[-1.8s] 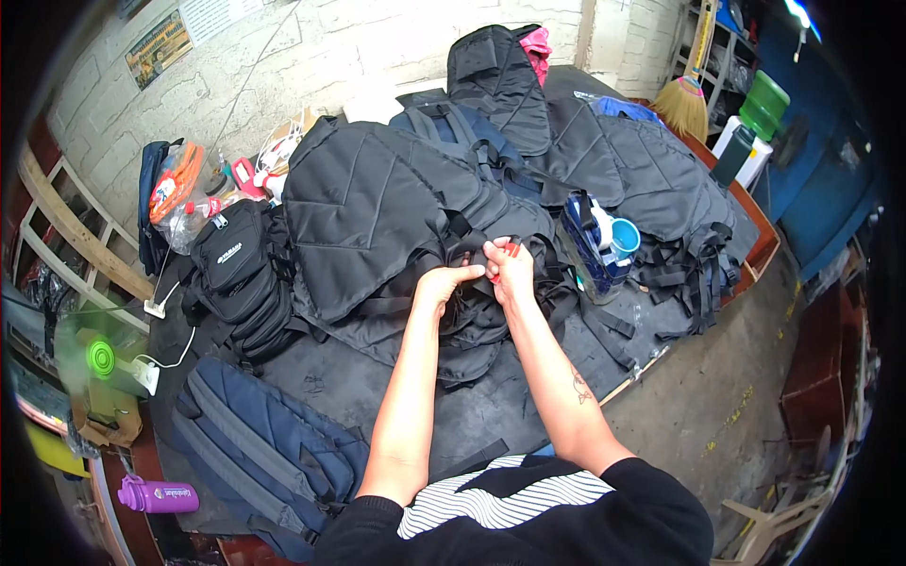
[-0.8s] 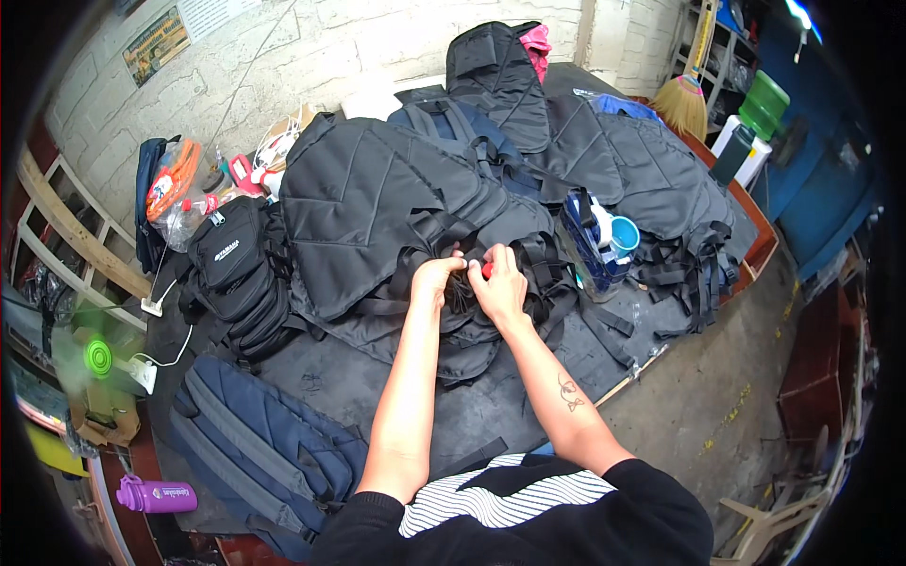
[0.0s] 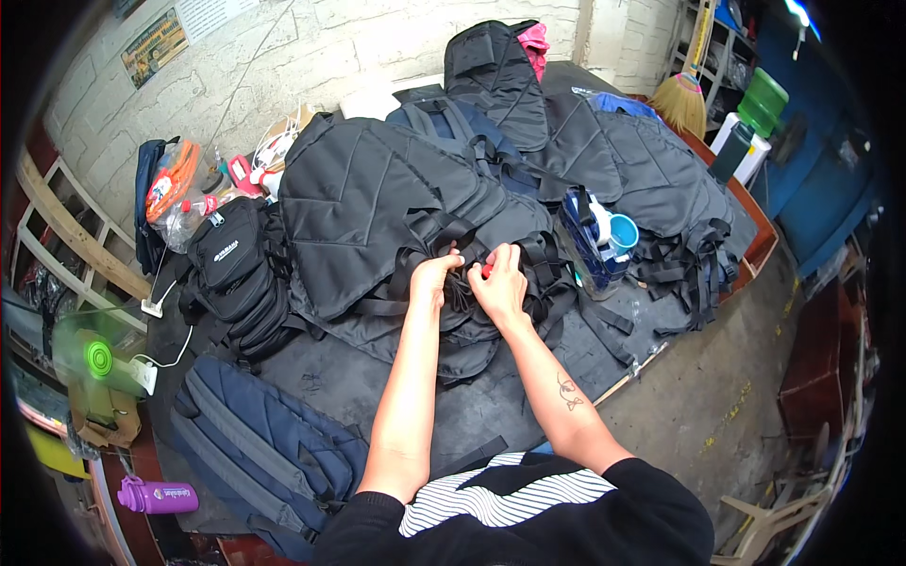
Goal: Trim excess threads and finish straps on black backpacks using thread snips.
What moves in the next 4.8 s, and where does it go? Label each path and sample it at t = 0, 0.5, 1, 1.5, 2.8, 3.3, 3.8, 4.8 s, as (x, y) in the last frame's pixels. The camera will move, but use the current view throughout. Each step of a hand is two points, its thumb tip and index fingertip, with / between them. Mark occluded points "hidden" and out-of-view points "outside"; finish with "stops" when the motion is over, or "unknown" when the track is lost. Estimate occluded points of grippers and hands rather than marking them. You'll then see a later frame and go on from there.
small red hand tool (snips or lighter): (487, 269) (502, 250) (491, 258) (481, 266) hidden (475, 243) (482, 261) (480, 264)
left hand: (461, 259)/(459, 247) (461, 259)/(459, 250) (452, 239)/(450, 256) (451, 239)/(453, 253) (448, 237)/(454, 250) (451, 233)/(455, 240) (455, 249)/(456, 248) (462, 257)/(461, 259)
right hand: (479, 266)/(496, 258) (481, 249)/(496, 246) (472, 254)/(483, 258) (471, 262)/(487, 257) (503, 235)/(509, 241) (463, 246)/(474, 249) (473, 256)/(486, 256) (471, 260)/(488, 254)

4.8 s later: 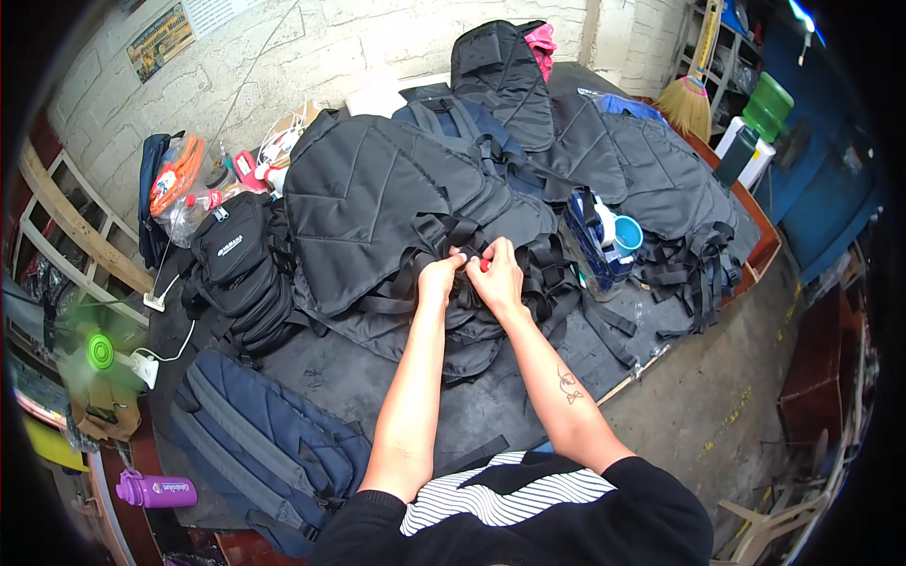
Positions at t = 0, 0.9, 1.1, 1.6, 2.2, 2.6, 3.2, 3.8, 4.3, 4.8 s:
small red hand tool (snips or lighter): (484, 263) (502, 240) (496, 247) (482, 262) stops
left hand: (467, 256)/(466, 258) (472, 255)/(470, 250) (463, 242)/(465, 247) (455, 241)/(462, 247) (461, 245)/(463, 245) (458, 242)/(462, 246) (461, 251)/(464, 249) (459, 246)/(463, 243) (458, 251)/(463, 244) (456, 252)/(465, 243)
right hand: (476, 259)/(493, 253) (480, 239)/(495, 237) (493, 229)/(496, 238) (471, 258)/(485, 256) stops

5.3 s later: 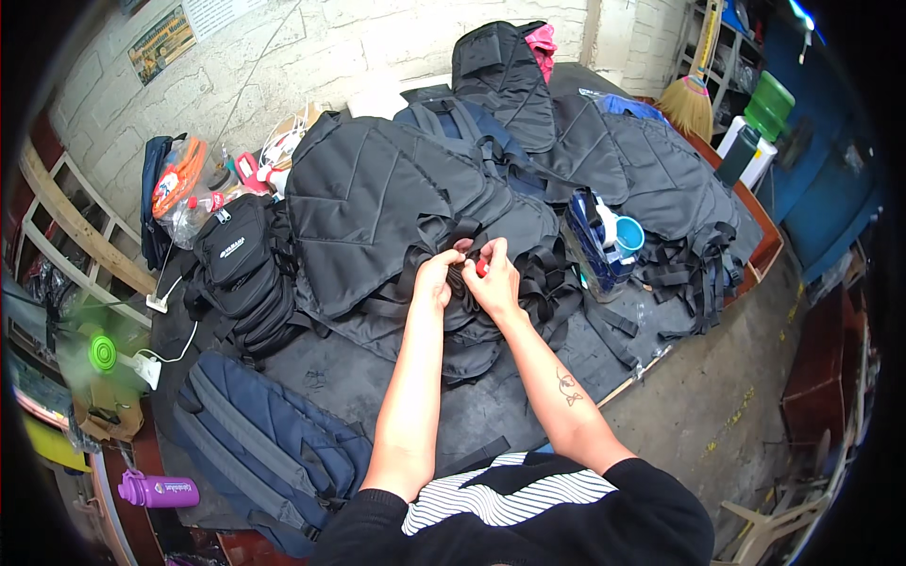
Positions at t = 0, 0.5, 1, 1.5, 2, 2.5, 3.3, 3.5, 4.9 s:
small red hand tool (snips or lighter): (483, 266) (482, 266) (483, 255) (483, 243) (490, 256) (479, 261) (478, 264) (479, 262) (495, 271)
left hand: (459, 254)/(468, 244) (461, 258)/(468, 245) (469, 247)/(469, 234) (456, 234)/(464, 239) (460, 242)/(466, 249) (456, 240)/(453, 249) (452, 241)/(454, 253) (456, 243)/(463, 255) (470, 260)/(461, 242)
right hand: (471, 263)/(489, 252) (472, 263)/(492, 249) (513, 244)/(517, 235) (463, 249)/(474, 254) (477, 246)/(490, 245) (470, 261)/(485, 252) (465, 261)/(483, 253) (466, 258)/(485, 251) (483, 263)/(503, 256)

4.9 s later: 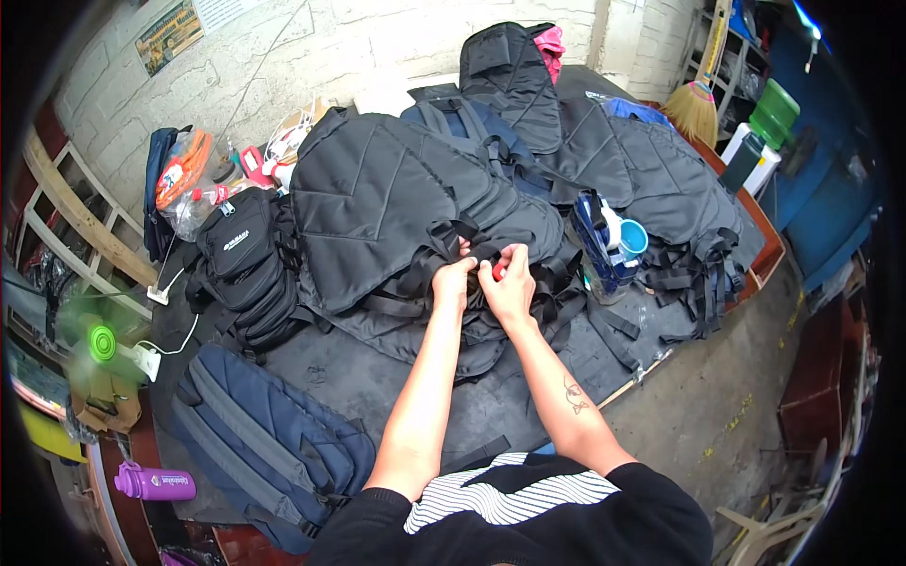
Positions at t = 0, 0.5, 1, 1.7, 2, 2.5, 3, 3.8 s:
small red hand tool (snips or lighter): (498, 270) (496, 265) (495, 263) (506, 258) (511, 249) (518, 236) (493, 262) (492, 237)
left hand: (474, 258)/(465, 240) (475, 259)/(464, 246) (478, 261)/(466, 248) (452, 235)/(465, 236) (461, 236)/(466, 235) (482, 269)/(473, 259) (466, 252)/(459, 244) (468, 247)/(454, 245)
right hand: (487, 262)/(507, 255) (488, 265)/(509, 251) (487, 261)/(508, 247) (487, 250)/(498, 250) (477, 241)/(481, 245) (502, 228)/(503, 235) (483, 258)/(499, 251) (483, 254)/(498, 237)

